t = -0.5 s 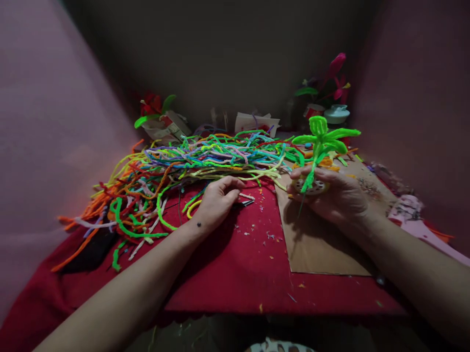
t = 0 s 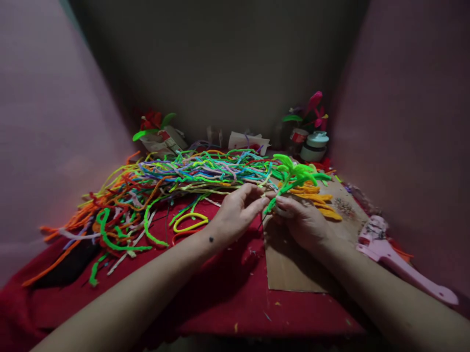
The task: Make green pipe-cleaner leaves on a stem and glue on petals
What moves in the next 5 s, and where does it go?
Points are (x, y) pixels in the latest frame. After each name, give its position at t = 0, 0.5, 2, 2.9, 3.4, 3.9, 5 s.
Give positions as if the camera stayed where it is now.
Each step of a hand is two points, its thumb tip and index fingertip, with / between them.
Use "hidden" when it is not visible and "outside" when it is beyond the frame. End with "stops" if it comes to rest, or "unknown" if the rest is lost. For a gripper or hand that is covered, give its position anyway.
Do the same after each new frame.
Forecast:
green pipe-cleaner flower with leaf and stem: (288, 183) (296, 182) (280, 180) (282, 178) (279, 176) (283, 179) (287, 182)
left hand: (268, 201)/(267, 198) (273, 207)/(275, 196) (274, 206)/(277, 213) (269, 207)/(274, 213) (272, 203)/(269, 215) (273, 215)/(275, 214) (268, 209)/(273, 209)
right hand: (278, 198)/(269, 196) (276, 198)/(278, 209) (272, 203)/(264, 199) (274, 202)/(267, 202) (274, 204)/(267, 197) (274, 206)/(271, 203) (272, 203)/(271, 208)

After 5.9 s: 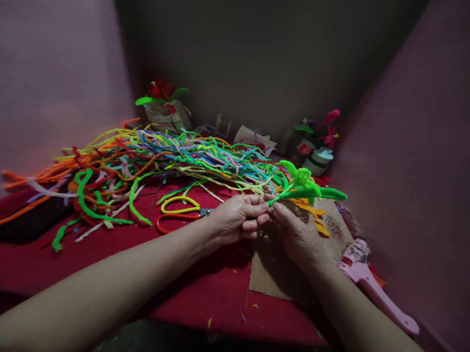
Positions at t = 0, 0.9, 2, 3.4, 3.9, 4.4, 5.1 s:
left hand: (272, 207)/(275, 208) (271, 208)/(276, 222) (274, 209)/(271, 217) (273, 206)/(274, 211) (274, 208)/(272, 220) (275, 208)/(271, 220) (273, 212)/(275, 221)
right hand: (273, 205)/(268, 197) (275, 206)/(268, 200) (274, 205)/(267, 197) (276, 205)/(269, 199) (272, 207)/(267, 208) (274, 205)/(266, 198) (273, 206)/(267, 202)

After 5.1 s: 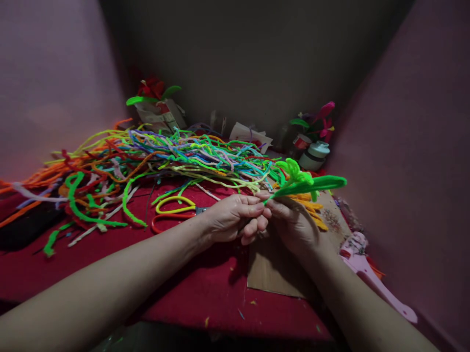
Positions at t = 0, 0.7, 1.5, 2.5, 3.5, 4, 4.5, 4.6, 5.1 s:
green pipe-cleaner flower with leaf and stem: (293, 185) (289, 188) (281, 177) (285, 180) (284, 181) (294, 185) (290, 184) (292, 186) (290, 188)
small roll of floral tape: hidden (267, 225) hidden hidden (278, 225) (282, 229) (280, 222) (279, 223) (276, 221)
left hand: (268, 208)/(270, 217) (261, 213)/(267, 213) (267, 208)/(266, 217) (270, 213)/(274, 226) (269, 207)/(265, 219) (267, 215)/(269, 227) (270, 211)/(267, 220) (267, 208)/(265, 219) (260, 210)/(260, 221)
right hand: (267, 203)/(261, 199) (265, 204)/(261, 206) (268, 202)/(262, 195) (270, 208)/(265, 200) (267, 204)/(263, 204) (271, 212)/(266, 205) (269, 205)/(271, 207) (269, 205)/(270, 209) (264, 207)/(265, 207)

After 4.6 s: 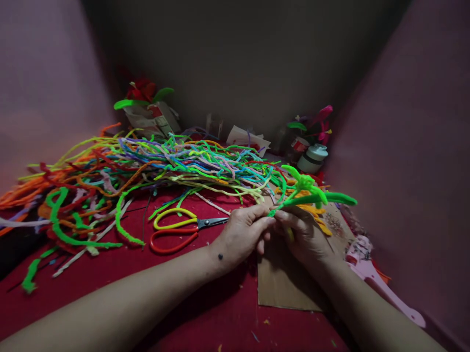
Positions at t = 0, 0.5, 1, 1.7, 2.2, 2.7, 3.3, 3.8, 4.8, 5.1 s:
left hand: (275, 219)/(275, 231) (267, 221)/(268, 232) (276, 219)/(274, 231) (279, 223)/(280, 237) (277, 221)/(275, 229) (282, 218)/(272, 227) (280, 225)/(279, 233) (281, 231)/(277, 225) (281, 222)/(277, 231) (280, 233)/(280, 244)
right hand: (277, 215)/(278, 219) (272, 217)/(273, 217) (275, 218)/(274, 216) (280, 221)/(279, 215) (277, 217)/(280, 223) (279, 221)/(277, 217) (280, 221)/(278, 215) (276, 217)/(277, 218) (279, 218)/(274, 209) (282, 227)/(274, 214)

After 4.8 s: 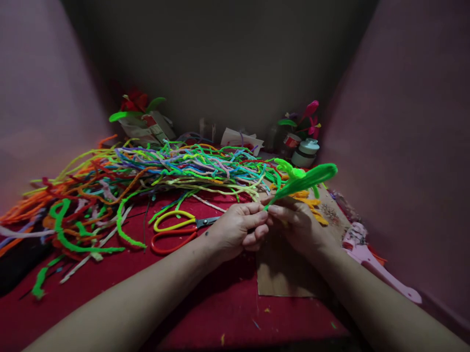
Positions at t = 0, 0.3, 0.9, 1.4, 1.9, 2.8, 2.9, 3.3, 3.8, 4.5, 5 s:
green pipe-cleaner flower with leaf and stem: (292, 185) (293, 184) (279, 186) (279, 186) (280, 179) (285, 186) (286, 186) (284, 188) (290, 184) (289, 190) (287, 184)
left hand: (273, 213)/(270, 223) (272, 223)/(272, 233) (276, 224)/(277, 228) (268, 225)/(272, 225) (272, 211)/(268, 224) (276, 221)/(276, 226) unknown
right hand: (271, 210)/(266, 202) (273, 217)/(266, 206) (270, 214)/(268, 207) (267, 214)/(269, 210) (268, 214)/(261, 201) (269, 210)/(267, 207) (268, 210)/(269, 211) (264, 210)/(269, 216) unknown

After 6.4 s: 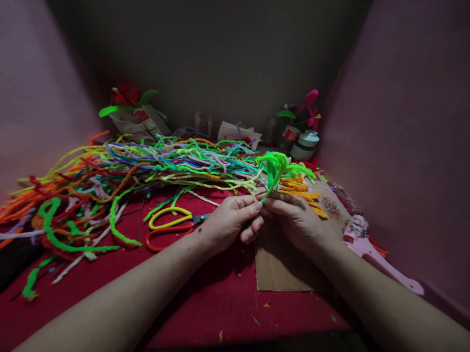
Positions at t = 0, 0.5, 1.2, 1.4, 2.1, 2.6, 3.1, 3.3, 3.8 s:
green pipe-cleaner flower with leaf and stem: (275, 174) (276, 178) (275, 175) (277, 177) (288, 181) (292, 185) (291, 179) (291, 176) (280, 172)
left hand: (267, 206)/(267, 217) (258, 213)/(257, 210) (261, 202)/(258, 214) (261, 201)/(259, 211) (258, 214)/(262, 214) (256, 211)/(263, 215) (267, 205)/(265, 214) (270, 205)/(266, 214) (266, 213)/(265, 223)
right hand: (266, 203)/(264, 205) (265, 204)/(265, 210) (262, 204)/(259, 214) (263, 204)/(262, 209) (266, 202)/(258, 202) (265, 201)/(255, 203) (267, 200)/(263, 208) (268, 201)/(263, 203) (269, 205)/(260, 195)

